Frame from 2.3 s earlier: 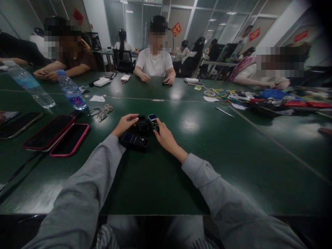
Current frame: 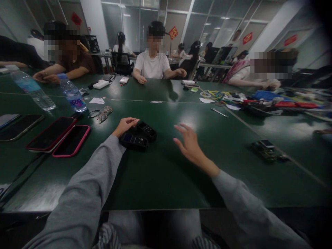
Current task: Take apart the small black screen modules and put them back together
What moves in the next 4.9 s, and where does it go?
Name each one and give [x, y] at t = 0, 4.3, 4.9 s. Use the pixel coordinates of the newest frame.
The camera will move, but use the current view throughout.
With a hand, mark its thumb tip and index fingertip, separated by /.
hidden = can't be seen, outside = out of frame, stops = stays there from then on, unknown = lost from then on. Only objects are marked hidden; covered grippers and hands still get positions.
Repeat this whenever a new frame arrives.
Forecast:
black module casing: [147, 131] [207, 132] [153, 122]
right hand: [178, 138]/[178, 126] [200, 136]/[205, 128] [154, 128]/[156, 120]

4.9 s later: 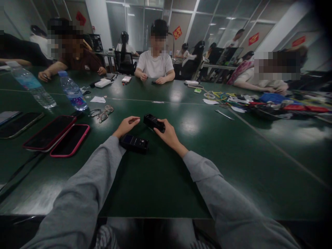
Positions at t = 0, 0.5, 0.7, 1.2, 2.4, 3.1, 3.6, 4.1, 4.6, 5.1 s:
black module casing: [154, 123] [154, 123] [154, 122] [153, 124] [147, 127] [147, 127] [147, 129] [146, 129] [145, 128] [148, 126]
left hand: [140, 121]/[140, 119] [140, 121]/[140, 120] [140, 121]/[140, 121] [140, 121]/[140, 120] [144, 127]/[142, 120] [142, 132]/[142, 123] [142, 129]/[143, 122] [142, 123]/[143, 122] [142, 121]/[143, 122] [137, 115]/[141, 118]
right hand: [155, 129]/[157, 121] [152, 130]/[158, 123] [152, 131]/[159, 124] [153, 131]/[157, 125] [154, 129]/[156, 120] [153, 133]/[155, 125] [154, 130]/[155, 124] [154, 130]/[153, 123] [151, 135]/[145, 125] [153, 133]/[150, 122]

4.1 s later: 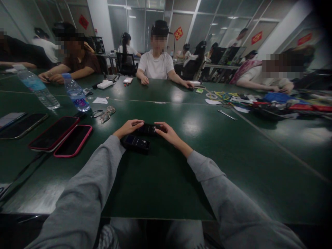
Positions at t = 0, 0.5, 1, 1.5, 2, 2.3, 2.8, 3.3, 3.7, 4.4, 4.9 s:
black module casing: [148, 129] [147, 129] [150, 127] [171, 120] [177, 121] stops
black module casing: [136, 143] [136, 143] [136, 143] [136, 143] [137, 137] [153, 125] [145, 126] [147, 128] [149, 127] stops
left hand: [144, 124]/[145, 122] [144, 122]/[145, 123] [139, 116]/[142, 119] [130, 110]/[136, 114] [125, 108]/[133, 112] [136, 115]/[138, 117] [143, 122]/[143, 121] [143, 120]/[143, 118] [145, 119]/[144, 114] [150, 125]/[147, 118] [149, 126]/[146, 118]
right hand: [156, 131]/[155, 124] [153, 136]/[147, 126] [155, 134]/[152, 122] [169, 124]/[175, 116] [143, 143]/[138, 131] [152, 133]/[153, 120] [148, 138]/[145, 125] [147, 136]/[148, 124] [150, 125]/[152, 120] [153, 124]/[155, 120] [154, 124]/[155, 119]

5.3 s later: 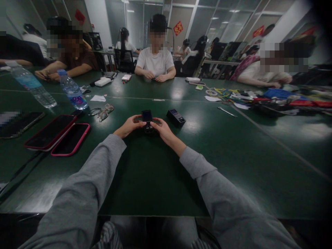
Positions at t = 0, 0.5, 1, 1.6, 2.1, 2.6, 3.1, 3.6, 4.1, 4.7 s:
black module casing: [148, 122] [148, 123] [147, 123] [147, 122] [161, 113] [156, 120] [158, 118] [158, 118] [155, 117] [155, 118]
circuit board with small screen: hidden hidden hidden hidden [146, 123] [145, 122] [146, 120] [144, 120] [144, 119] [143, 117]
left hand: [146, 123]/[144, 116] [146, 122]/[145, 116] [143, 115]/[146, 118] [139, 111]/[145, 117] [143, 114]/[144, 116] [142, 113]/[144, 115] [144, 115]/[144, 117] [141, 116]/[142, 110] [149, 121]/[144, 109] [151, 127]/[152, 119]
right hand: [151, 123]/[152, 118] [151, 122]/[152, 119] [149, 122]/[150, 118] [145, 129]/[150, 115] [157, 120]/[165, 108] [153, 122]/[156, 114] [142, 134]/[144, 127] [148, 130]/[144, 122] [156, 125]/[151, 121] [157, 125]/[155, 118]

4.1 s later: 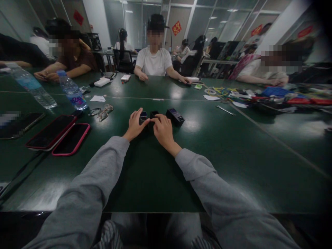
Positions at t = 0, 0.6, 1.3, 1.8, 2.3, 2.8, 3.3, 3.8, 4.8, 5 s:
black module casing: [175, 117] [175, 117] [175, 117] [175, 117] [175, 117] [171, 118] [173, 133] [171, 136] [164, 125] [166, 125]
left hand: [149, 120]/[143, 109] [151, 127]/[152, 119] [147, 124]/[150, 116] [146, 124]/[149, 116] [147, 124]/[149, 116] [159, 128]/[165, 123] [172, 134]/[162, 123] [173, 136]/[167, 128] [163, 122]/[159, 119] [159, 118]/[159, 119]
right hand: [155, 124]/[151, 120] [156, 124]/[154, 117] [156, 125]/[152, 118] [155, 125]/[152, 118] [162, 120]/[162, 111] [172, 124]/[176, 114] [174, 140]/[175, 128] [174, 143]/[172, 132] [160, 132]/[168, 124] [162, 131]/[170, 122]

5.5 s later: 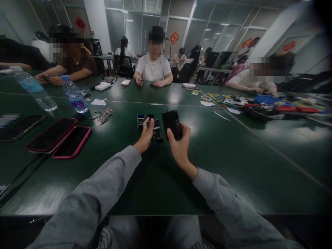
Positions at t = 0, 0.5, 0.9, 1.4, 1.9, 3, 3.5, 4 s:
black module casing: [172, 125] [168, 120] [165, 119] [163, 120] stops
circuit board with small screen: [157, 131] [127, 119] [129, 122] stops
left hand: [153, 118]/[152, 117] [127, 108]/[126, 112] [132, 114]/[129, 117] [132, 114]/[130, 113] [132, 113]/[132, 111] [130, 116]/[130, 113] [126, 115]/[127, 111] [123, 122]/[128, 116]
right hand: [168, 130]/[178, 122] [165, 125]/[173, 118] [163, 124]/[169, 116] [161, 124]/[166, 117] [162, 123]/[166, 116] [166, 122]/[167, 115] [168, 121]/[169, 113] [161, 125]/[160, 115]

